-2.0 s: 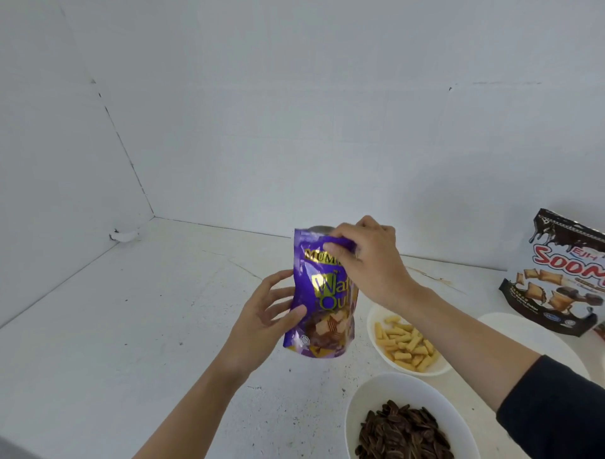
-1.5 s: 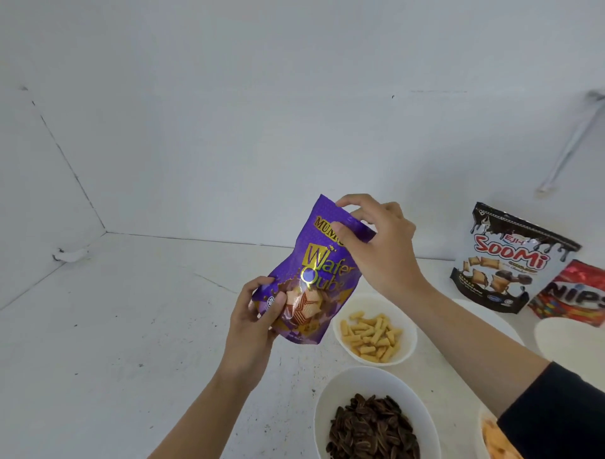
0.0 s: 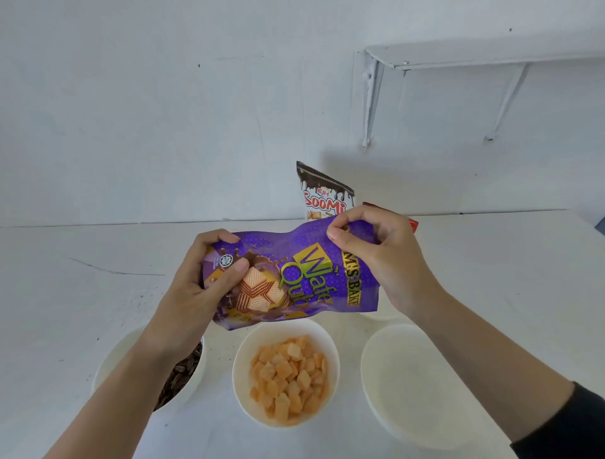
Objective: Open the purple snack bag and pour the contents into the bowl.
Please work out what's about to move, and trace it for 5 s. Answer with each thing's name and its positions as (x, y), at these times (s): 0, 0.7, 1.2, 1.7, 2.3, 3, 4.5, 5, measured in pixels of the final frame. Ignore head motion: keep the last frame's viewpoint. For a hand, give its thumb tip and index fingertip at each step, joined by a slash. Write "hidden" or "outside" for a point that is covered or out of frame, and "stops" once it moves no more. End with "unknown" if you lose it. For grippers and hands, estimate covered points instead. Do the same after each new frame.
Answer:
purple wafer snack bag: (291, 272) (389, 325) (410, 361) (397, 334) (402, 347) (395, 339) (406, 333) (420, 308)
left hand: (245, 258)/(237, 240) (351, 304)/(320, 275) (369, 338)/(362, 308) (352, 309)/(345, 274) (384, 316)/(367, 281) (385, 310)/(362, 271) (411, 293)/(389, 254) (464, 254)/(446, 212)
right hand: (330, 231)/(335, 227) (427, 291)/(428, 280) (453, 340)/(448, 325) (437, 308)/(443, 297) (444, 328)/(440, 316) (439, 321)/(434, 310) (442, 317)/(446, 308) (454, 301)/(457, 292)

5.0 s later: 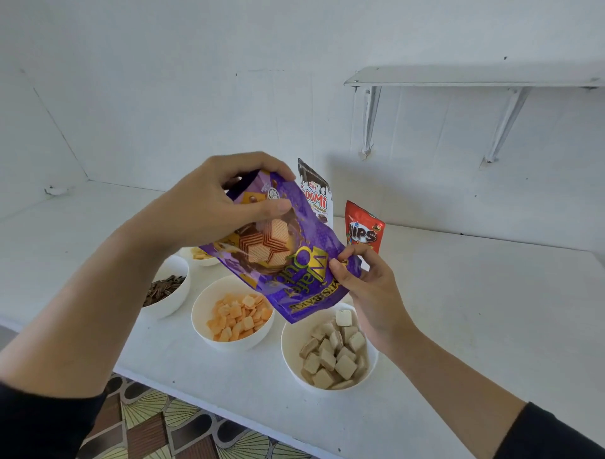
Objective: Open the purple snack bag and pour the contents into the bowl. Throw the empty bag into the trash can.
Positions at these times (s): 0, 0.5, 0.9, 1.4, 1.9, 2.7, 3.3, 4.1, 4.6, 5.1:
purple wafer snack bag: (282, 248) (285, 249) (280, 272) (304, 283) (315, 251) (318, 277) (308, 269) (163, 272) outside outside
left hand: (288, 203)/(292, 178) (292, 210)/(293, 177) (276, 229)/(273, 199) (301, 253)/(305, 198) (310, 209)/(303, 198) (313, 233)/(315, 213) (300, 226)/(295, 184) (89, 278)/(71, 267) outside outside
right hand: (332, 262)/(340, 258) (335, 271)/(343, 266) (339, 276)/(343, 270) (317, 284)/(333, 261) (324, 254)/(359, 215) (326, 267)/(355, 235) (313, 261)/(346, 224) (221, 254)/(244, 234) outside/(3, 304) outside

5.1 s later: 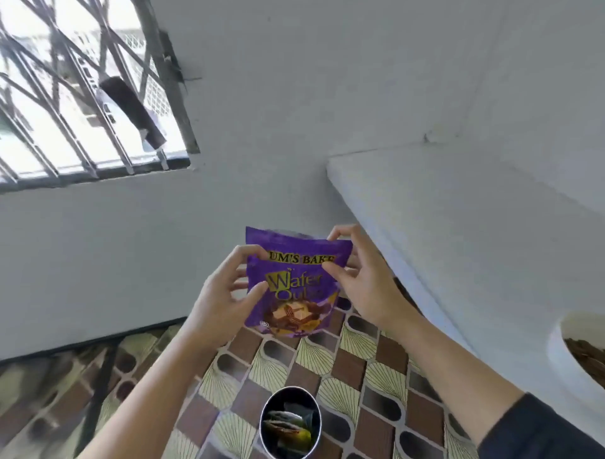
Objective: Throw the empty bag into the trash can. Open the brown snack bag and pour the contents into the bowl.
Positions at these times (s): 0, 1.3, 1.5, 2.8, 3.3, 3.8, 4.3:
purple wafer snack bag: (293, 282) (291, 391) (291, 391) hidden hidden hidden hidden
left hand: (268, 283)/(267, 258) (273, 384)/(275, 380) (277, 353)/(279, 349) outside outside outside outside
right hand: (326, 260)/(332, 242) (300, 383)/(298, 376) (301, 353)/(300, 342) unknown

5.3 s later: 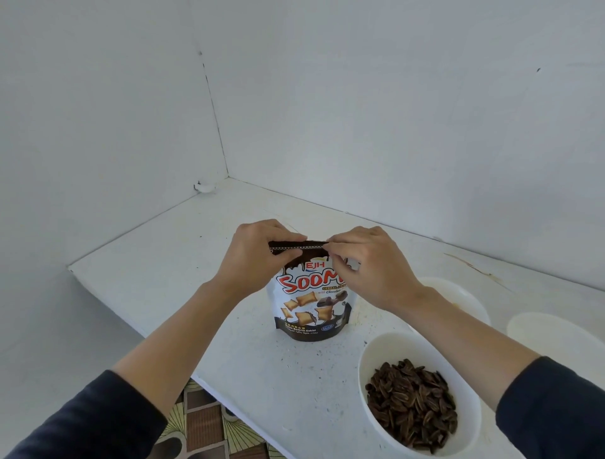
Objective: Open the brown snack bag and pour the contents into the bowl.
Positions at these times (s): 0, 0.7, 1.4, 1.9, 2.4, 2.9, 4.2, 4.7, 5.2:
brown and white SooMi snack bag: (311, 292) (310, 288) (321, 287) (323, 289) (322, 289) (323, 289) (330, 293) stops
left hand: (296, 246)/(302, 233) (294, 244)/(296, 235) (308, 250)/(312, 261) (319, 249)/(323, 258) (316, 256)/(318, 259) (317, 258)/(320, 263) (318, 258)/(312, 269) (323, 258)/(337, 269) (305, 259)/(305, 252)
right hand: (332, 252)/(325, 249) (321, 248)/(316, 246) (318, 240)/(322, 238) (320, 242)/(318, 255) (318, 255)/(317, 259) (323, 260)/(320, 259) (331, 254)/(333, 267) (336, 252)/(323, 260) (352, 265)/(358, 266)

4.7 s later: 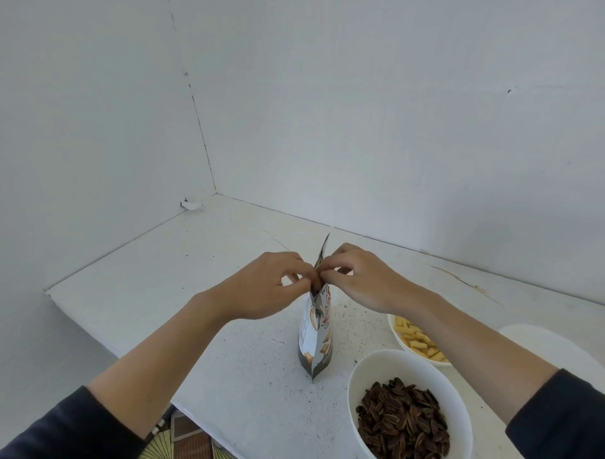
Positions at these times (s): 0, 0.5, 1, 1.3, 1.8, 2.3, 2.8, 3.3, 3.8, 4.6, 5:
brown and white SooMi snack bag: (316, 316) (315, 314) (316, 316) (321, 304) (341, 258) (413, 228) (510, 244) (534, 281) (535, 295) (553, 271) (600, 233)
left hand: (309, 279)/(322, 289) (291, 279)/(291, 272) (295, 265)/(285, 264) (312, 267)/(310, 252) (319, 271)/(312, 257) (365, 253)/(340, 221) (425, 220)/(423, 198) (476, 232)/(476, 211) (506, 246)/(509, 223) (531, 214)/(537, 191) outside
right hand: (322, 271)/(309, 281) (338, 284)/(344, 286) (338, 268)/(340, 275) (325, 277)/(320, 273) (365, 188)/(364, 184) (478, 161)/(482, 149) (598, 216)/outside (585, 289)/(593, 272) (576, 320)/(588, 309) (591, 296)/outside outside

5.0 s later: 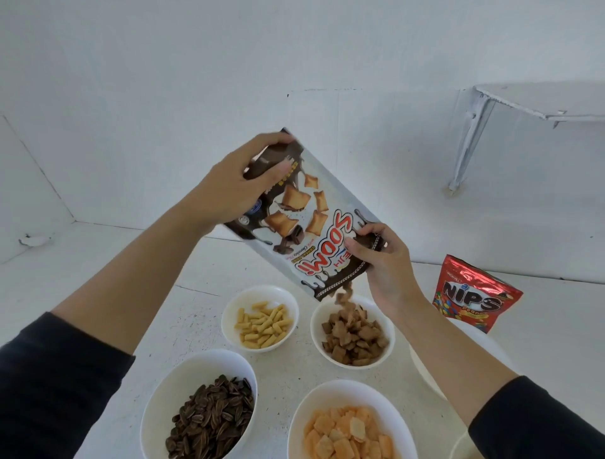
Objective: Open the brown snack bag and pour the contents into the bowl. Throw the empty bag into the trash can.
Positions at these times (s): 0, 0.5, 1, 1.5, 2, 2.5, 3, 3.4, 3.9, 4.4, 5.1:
brown and white SooMi snack bag: (302, 216) (337, 257) (327, 259) (274, 242) (273, 277) (68, 324) outside outside outside outside outside
left hand: (287, 160)/(294, 139) (344, 206)/(348, 179) (334, 228)/(321, 181) (224, 225)/(224, 217) (227, 310)/(221, 296) (1, 319)/outside unknown
right hand: (346, 245)/(359, 236) (367, 279)/(373, 281) (364, 265)/(372, 268) (333, 236)/(353, 211) (329, 239)/(333, 242) (89, 220)/(109, 231) outside outside outside outside outside

